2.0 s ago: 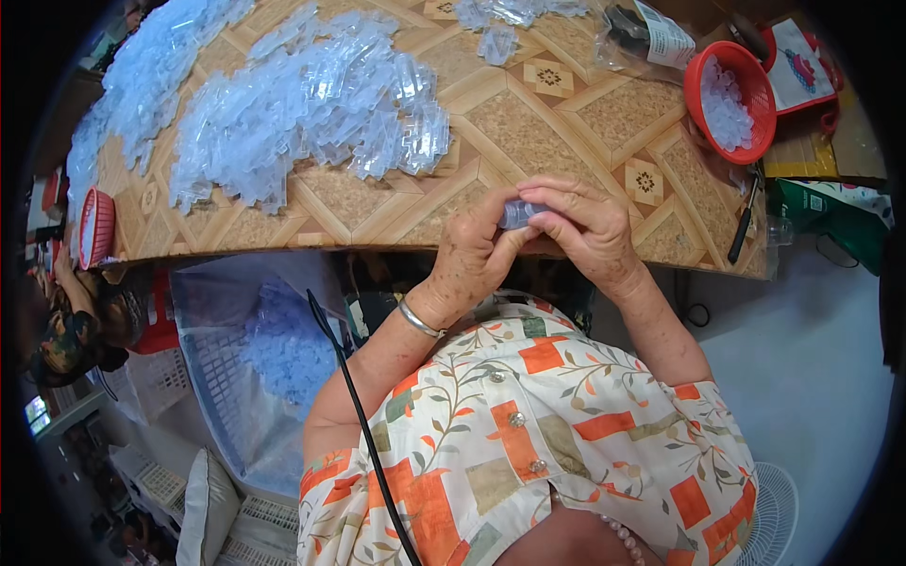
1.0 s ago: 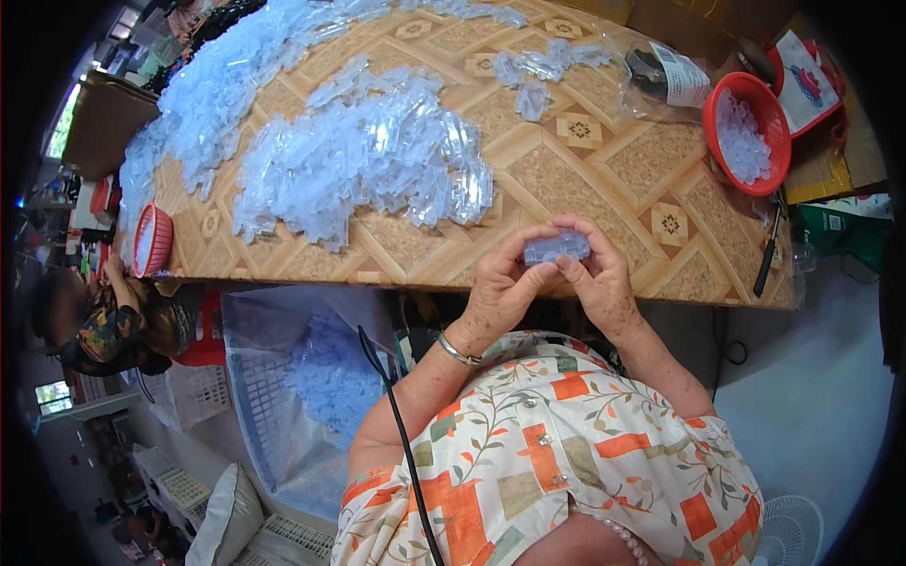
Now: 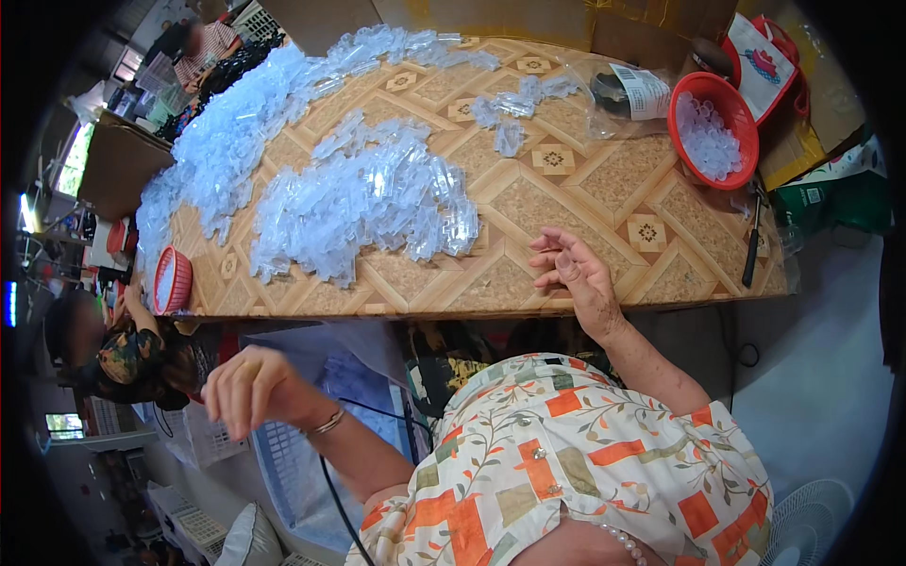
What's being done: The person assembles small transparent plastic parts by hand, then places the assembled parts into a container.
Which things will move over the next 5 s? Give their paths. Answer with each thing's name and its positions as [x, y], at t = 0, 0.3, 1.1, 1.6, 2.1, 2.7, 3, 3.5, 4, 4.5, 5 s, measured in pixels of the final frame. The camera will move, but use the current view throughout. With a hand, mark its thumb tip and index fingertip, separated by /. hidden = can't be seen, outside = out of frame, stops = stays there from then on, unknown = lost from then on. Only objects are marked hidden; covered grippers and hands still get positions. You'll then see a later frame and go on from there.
clear plastic shell half: [510, 137] [510, 137] [545, 233] [538, 248] [512, 269] [449, 207] hidden hidden hidden hidden hidden
clear plastic shell half: hidden hidden hidden hidden hidden hidden [514, 105] [545, 202] [540, 236] [533, 223] [521, 239]
left hand: [205, 401]/[213, 417] [220, 389]/[230, 372] [487, 272]/[511, 269] [500, 272]/[506, 255] [496, 267]/[515, 253] [505, 265]/[503, 241] [511, 267]/[508, 246] [505, 262]/[502, 245] [515, 258]/[508, 217] [512, 247]/[508, 217] [510, 249]/[507, 223]
right hand: [559, 252]/[541, 231] [518, 240]/[514, 201] [567, 254]/[570, 214] [556, 271]/[555, 231] [539, 289]/[523, 244] [462, 227]/[437, 192] [503, 125]/[500, 99] [568, 221]/[566, 209] [556, 254]/[563, 225] [552, 238]/[565, 203] [544, 253]/[542, 219]

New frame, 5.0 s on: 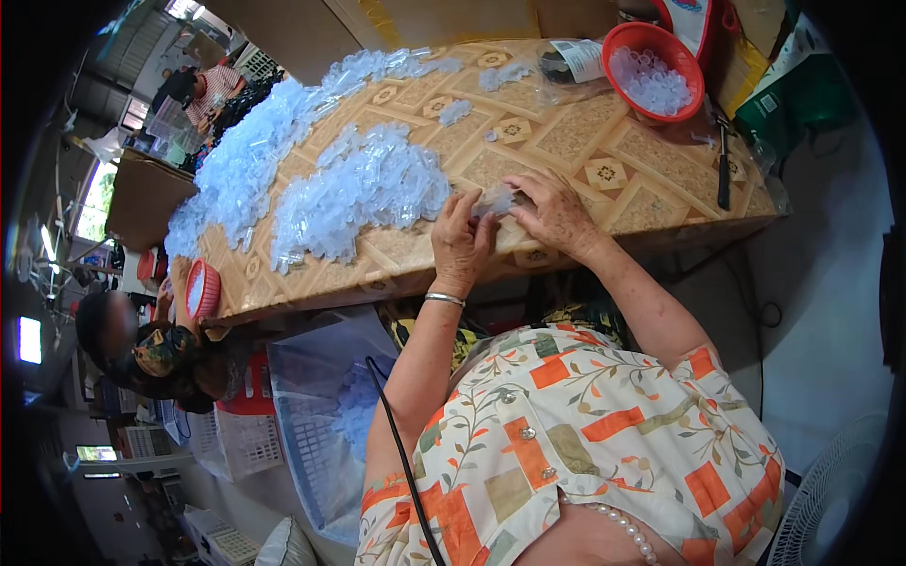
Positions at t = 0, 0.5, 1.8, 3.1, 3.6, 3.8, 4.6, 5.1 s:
clear plastic shell half: [454, 112] [454, 112] [529, 212] [451, 229] [474, 217] [480, 217] [498, 213] [501, 214]
clear plastic shell half: hidden hidden hidden [421, 166] [530, 180] [534, 181] [503, 207] [505, 209]
left hand: [488, 214]/[479, 190] [401, 200]/[377, 181] [525, 224]/[500, 181] [423, 223]/[447, 207] [443, 209]/[469, 193] [449, 210]/[473, 193] [468, 206]/[489, 188] [464, 205]/[492, 185]
right hand: [516, 211]/[509, 181] [521, 212]/[515, 189] [527, 179]/[527, 212] [425, 177]/[426, 166] [552, 190]/[552, 182] [558, 183]/[564, 169] [516, 228]/[487, 178] [510, 238]/[486, 180]

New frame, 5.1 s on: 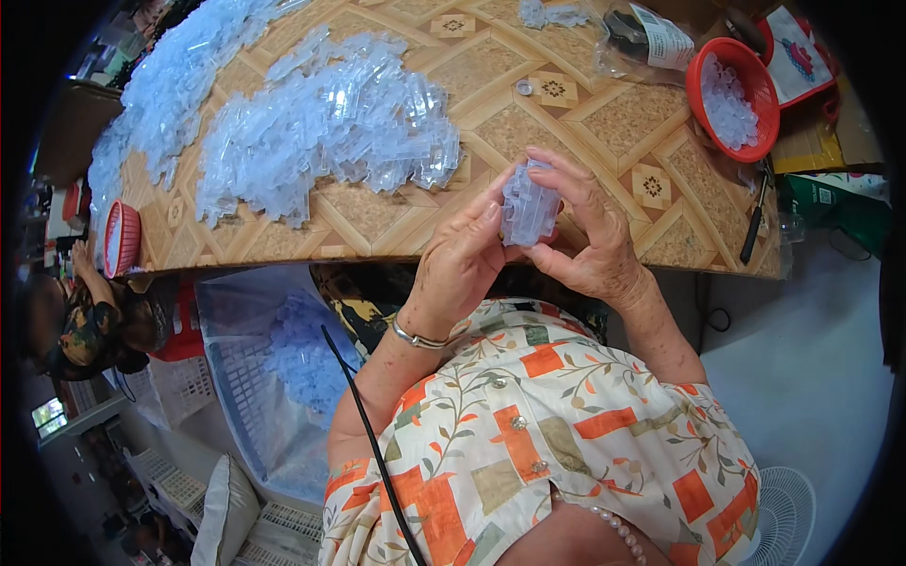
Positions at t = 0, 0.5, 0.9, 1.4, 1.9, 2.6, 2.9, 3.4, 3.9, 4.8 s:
clear plastic shell half: [527, 208] [528, 211] [529, 217] [537, 222] [533, 209] [541, 221] [540, 223] [528, 216] [518, 209] [517, 196]
clear plastic shell half: [534, 202] [533, 209] [534, 214] [540, 220] [536, 209] [543, 222] [542, 224] [529, 219] [519, 211] [519, 197]
small round clear plastic cap: [524, 88] [524, 88] [524, 88] [524, 88] [524, 88] [524, 88] [524, 88] [524, 88] [524, 88] [548, 174]
left hand: [489, 195]/[522, 163] [507, 203]/[525, 171] [517, 215]/[536, 179] [520, 226]/[537, 184] [555, 266]/[518, 174] [535, 244]/[538, 207] [536, 237]/[529, 223] [494, 196]/[532, 202] [512, 216]/[524, 200] [516, 219]/[511, 188]
right hand: [531, 244]/[531, 169] [519, 252]/[534, 162] [519, 256]/[531, 156] [528, 274]/[533, 167] [516, 261]/[544, 162] [545, 235]/[538, 192] [545, 225]/[537, 204] [566, 194]/[538, 189] [539, 196]/[528, 181] [555, 181]/[557, 171]

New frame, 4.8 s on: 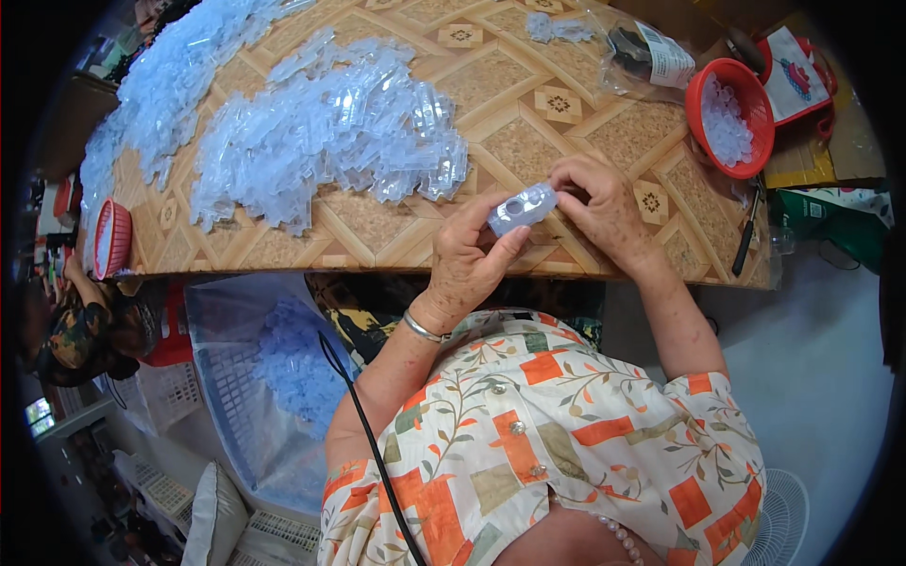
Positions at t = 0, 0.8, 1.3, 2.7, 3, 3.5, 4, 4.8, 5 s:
clear plastic shell half: [521, 209] [533, 230] [529, 238] [538, 221] [537, 221] [539, 221] [529, 222] [540, 224] [539, 222]
clear plastic shell half: [522, 211] [533, 231] [529, 239] [538, 223] [537, 222] [539, 222] [529, 224] [540, 225] [539, 224]
small round clear plastic cap: [552, 188] [547, 222] hidden [540, 220] [538, 219] hidden hidden hidden hidden
left hand: [520, 233]/[515, 202] [540, 245]/[532, 212] [534, 251]/[532, 216] [521, 235]/[524, 204] stops
right hand: [558, 195]/[560, 186] [554, 239]/[550, 216] [548, 246]/[545, 226] [543, 237]/[537, 205] [547, 232]/[538, 202] [554, 226]/[546, 205] [547, 229]/[542, 208] stops

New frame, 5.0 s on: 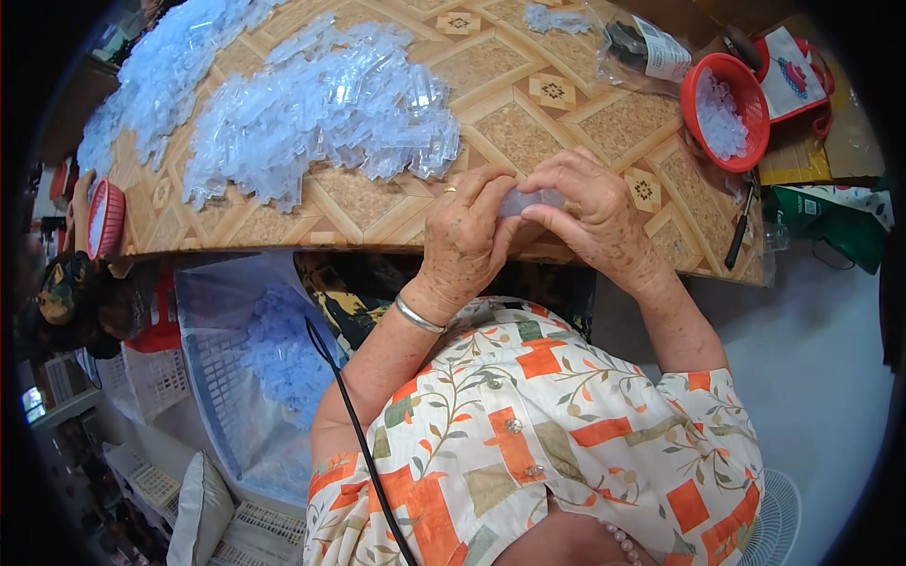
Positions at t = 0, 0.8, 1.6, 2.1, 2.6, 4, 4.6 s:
clear plastic shell half: [529, 202] [521, 213] [564, 209] [552, 179] [537, 190] [550, 227] [540, 221]
clear plastic shell half: [529, 204] [521, 213] [564, 214] [553, 182] [539, 191] [550, 228] [540, 222]
left hand: [514, 216]/[514, 183] [522, 212]/[528, 189] [547, 243]/[546, 192] [545, 215]/[534, 160] [529, 210]/[530, 175] [542, 249]/[546, 199] [539, 241]/[534, 192]
right hand: [535, 211]/[529, 188] [531, 233]/[511, 194] [554, 239]/[564, 166] [576, 204]/[571, 134] [538, 205]/[547, 152] [573, 262]/[553, 193] [549, 243]/[548, 191]

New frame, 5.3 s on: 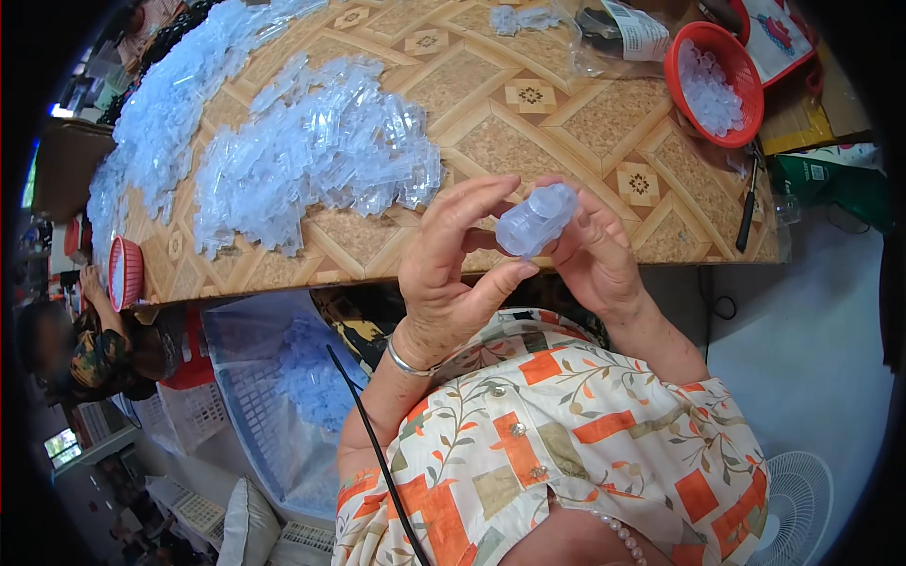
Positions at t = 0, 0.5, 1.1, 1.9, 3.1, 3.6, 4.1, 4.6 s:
clear plastic shell half: [537, 221] [513, 221] [491, 228] hidden hidden hidden hidden hidden
clear plastic shell half: [538, 222] [513, 223] [492, 230] hidden hidden hidden hidden hidden
small round clear plastic cap: [546, 205] [527, 208] [493, 215] hidden hidden hidden hidden hidden
small black-handled hammer: [749, 200] [749, 200] [749, 200] [749, 200] [753, 201] [777, 199] [501, 25] [276, 19]
left hand: [541, 274]/[509, 188] [533, 252]/[501, 192] [474, 244]/[467, 211] [200, 444]/[191, 408] [204, 275]/[202, 253] [102, 218]/[105, 201] [424, 88]/[390, 57] [447, 136]/[444, 102]
right hand: [585, 213]/[541, 182] [551, 220]/[515, 188] [530, 241]/[513, 190] [532, 223]/[515, 209] [732, 219]/[756, 208] [760, 230]/[764, 211] [585, 73]/[569, 37] [319, 13]/[303, 10]

